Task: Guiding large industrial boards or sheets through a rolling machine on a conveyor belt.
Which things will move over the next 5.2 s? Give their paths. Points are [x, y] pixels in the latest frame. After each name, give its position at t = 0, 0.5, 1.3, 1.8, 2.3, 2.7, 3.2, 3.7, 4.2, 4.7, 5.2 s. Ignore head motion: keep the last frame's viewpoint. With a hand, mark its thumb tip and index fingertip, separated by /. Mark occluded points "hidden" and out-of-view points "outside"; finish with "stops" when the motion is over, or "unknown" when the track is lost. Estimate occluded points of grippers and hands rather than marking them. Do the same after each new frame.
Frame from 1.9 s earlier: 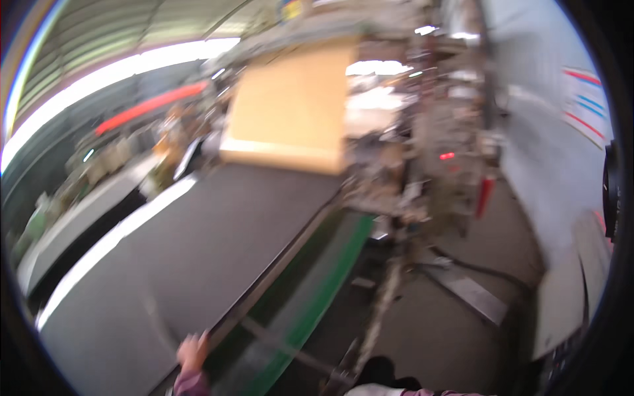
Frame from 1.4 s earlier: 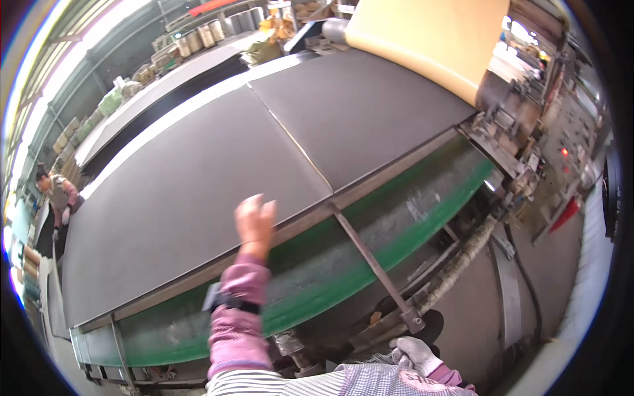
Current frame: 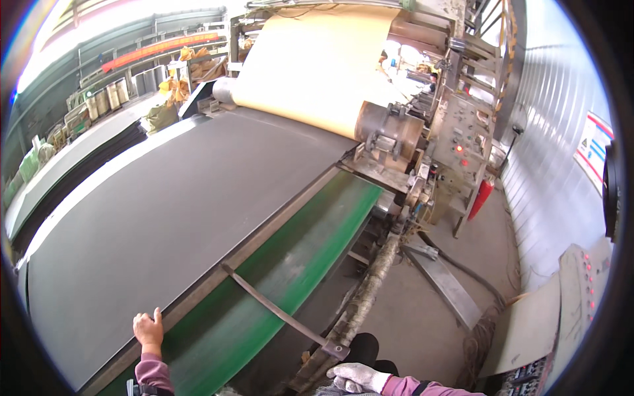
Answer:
large dark gray sheet: [163, 218] [210, 183] [226, 167] [242, 180] [237, 168] [244, 158] [244, 158] [244, 158] hidden hidden hidden
large dark gray sheet: hidden [128, 181] [128, 181] [128, 181] [128, 181] [121, 243] [182, 180] [235, 142] [251, 142] [247, 170] [240, 182]
left hand: [155, 310]/[150, 322] [210, 267]/[196, 278] [201, 290]/[200, 282] [191, 302]/[186, 299] [276, 222]/[259, 225] [156, 319]/[144, 323] [154, 333]/[146, 333] [207, 295]/[207, 286] [276, 225]/[261, 227] [214, 263]/[207, 260] [185, 304]/[184, 292]
right hand: [337, 370]/[332, 374] [388, 358]/[386, 364] [416, 324]/[419, 326] [418, 306]/[425, 309] [389, 243]/[391, 248] [274, 218]/[266, 212] [285, 201]/[279, 197] [315, 174]/[312, 172] [361, 225]/[358, 224] [423, 192]/[423, 194] [434, 193]/[437, 189]

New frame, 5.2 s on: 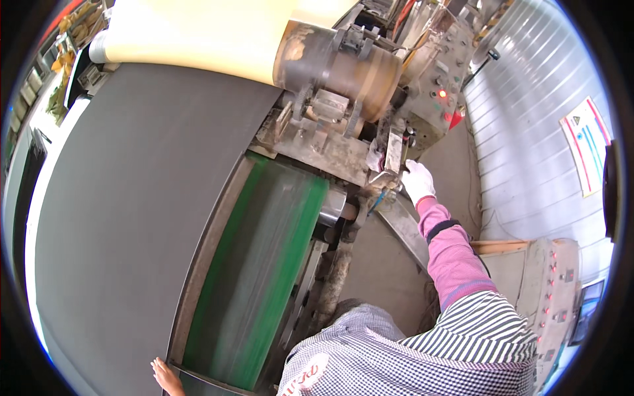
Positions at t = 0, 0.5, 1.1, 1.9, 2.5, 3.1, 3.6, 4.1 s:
large dark gray sheet: [134, 208] [135, 199] [137, 216] [136, 162] [136, 162] hidden hidden hidden
large dark gray sheet: hidden [71, 362] [71, 362] [76, 339] [72, 255] [103, 223] [102, 232] [89, 249]
left hand: [162, 366]/[154, 355] [158, 370]/[150, 361] [173, 344]/[170, 337] [155, 395]/outside [163, 368]/[152, 364] [197, 279]/[187, 275] [158, 372]/[166, 381] [169, 328]/[170, 327]
right hand: [405, 172]/[408, 163] [405, 174]/[408, 164] [406, 167]/[415, 152] [185, 261]/[180, 250] [223, 165]/[216, 155] [349, 285]/[352, 284] [377, 302]/[381, 299] [375, 312]/[377, 307]

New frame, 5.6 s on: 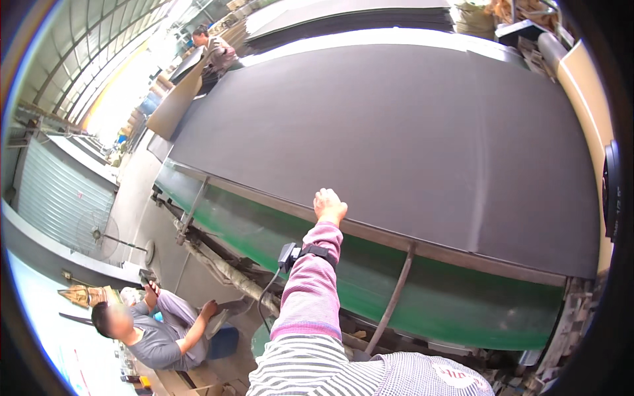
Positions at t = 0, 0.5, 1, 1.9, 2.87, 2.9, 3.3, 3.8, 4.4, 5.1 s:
large dark gray sheet: [332, 134] [418, 144] [476, 151] [491, 164] [505, 175] [505, 175] [518, 181] [534, 180] stops
large dark gray sheet: hidden hidden hidden [562, 139] [562, 139] [562, 139] [562, 139] [414, 134] [491, 143] [535, 169]
left hand: [340, 200]/[330, 195] [322, 201]/[316, 198] [389, 227]/[389, 217] [365, 203]/[354, 210] [366, 210]/[359, 212] [362, 209]/[356, 213] [439, 242]/[426, 235] [394, 213]/[389, 195] [327, 193]/[317, 186] [430, 248]/[431, 234]

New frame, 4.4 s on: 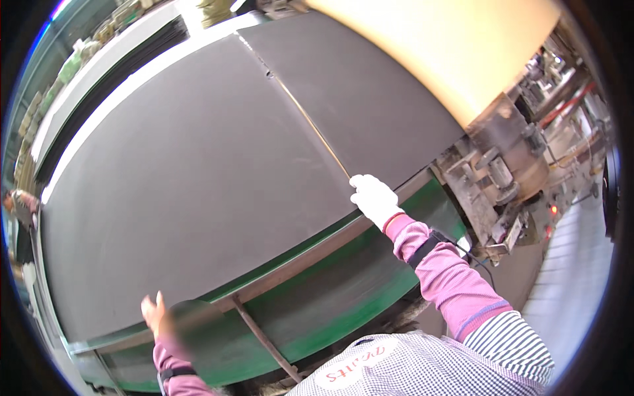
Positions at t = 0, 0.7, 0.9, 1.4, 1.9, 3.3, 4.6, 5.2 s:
large dark gray sheet: [183, 188] [283, 141] [301, 136] [259, 155] [276, 156] [295, 129] [295, 129] hidden
large dark gray sheet: hidden hidden hidden [47, 266] [47, 266] [93, 279] [265, 154] [271, 154]
left hand: [157, 296]/[147, 296] [258, 281]/[251, 265] [291, 258]/[280, 241] [192, 290]/[192, 299] [288, 261]/[273, 255] [195, 271]/[186, 274] [256, 270]/[243, 277] [274, 258]/[269, 250]
right hand: [357, 198]/[356, 184] [409, 260]/[414, 243] [414, 302]/[417, 290] [429, 323]/[431, 323] [411, 336]/[413, 336] [430, 304]/[432, 304] [413, 335]/[413, 334] [412, 334]/[413, 333]

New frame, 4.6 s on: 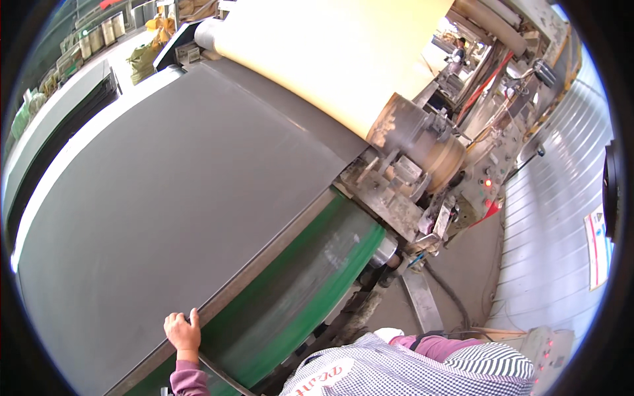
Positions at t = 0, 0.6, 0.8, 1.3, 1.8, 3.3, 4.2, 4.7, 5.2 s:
large dark gray sheet: [163, 208] [170, 207] [178, 202] [178, 193] [190, 195] [248, 143] [248, 143] hidden hidden
large dark gray sheet: hidden hidden hidden hidden hidden [116, 238] [182, 188] [176, 197] [208, 192]
left hand: [193, 312]/[185, 320] [204, 298]/[199, 292] [151, 336]/[152, 339] [218, 297]/[206, 293] [161, 337]/[162, 341] [146, 320]/[136, 318] [215, 303]/[203, 292] [165, 321]/[166, 329] [188, 307]/[184, 306]
right hand: [373, 341]/[375, 340] [373, 340]/[374, 339] [371, 339]/[372, 337] [367, 337]/[371, 335] [370, 336]/[372, 335] [260, 231]/[255, 222] [357, 308]/[354, 300] [374, 313]/[374, 313] [443, 246]/[447, 241]

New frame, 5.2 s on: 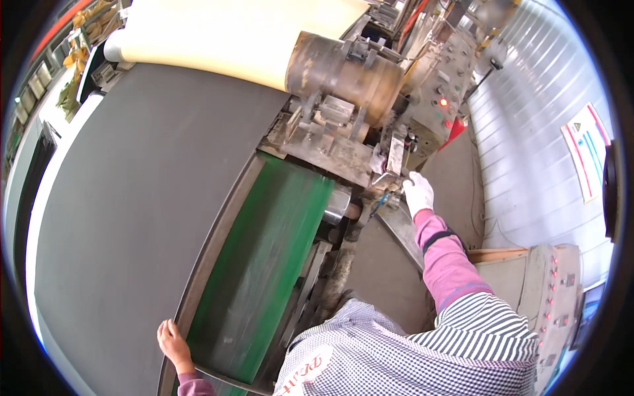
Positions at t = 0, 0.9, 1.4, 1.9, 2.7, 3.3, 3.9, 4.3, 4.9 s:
large dark gray sheet: [139, 208] [148, 186] [143, 199] [147, 163] [147, 163] hidden hidden hidden hidden
large dark gray sheet: hidden hidden hidden [70, 328] [101, 213] [115, 212] [111, 238] [130, 223] [137, 205]
left hand: [172, 322]/[170, 322] [158, 352]/[155, 349] [197, 283]/[190, 285] [152, 371]/[152, 377] [176, 341]/[165, 336] [159, 331]/[146, 333] [185, 317]/[162, 316] [159, 366]/[166, 371] [190, 302]/[179, 303]
right hand: [408, 182]/[412, 175] [409, 174]/[412, 167] [381, 184]/[382, 173] [181, 276]/[171, 254] [234, 176]/[234, 172] [252, 239]/[246, 230] [379, 289]/[382, 285] [365, 289]/[366, 286] [366, 289]/[368, 285]

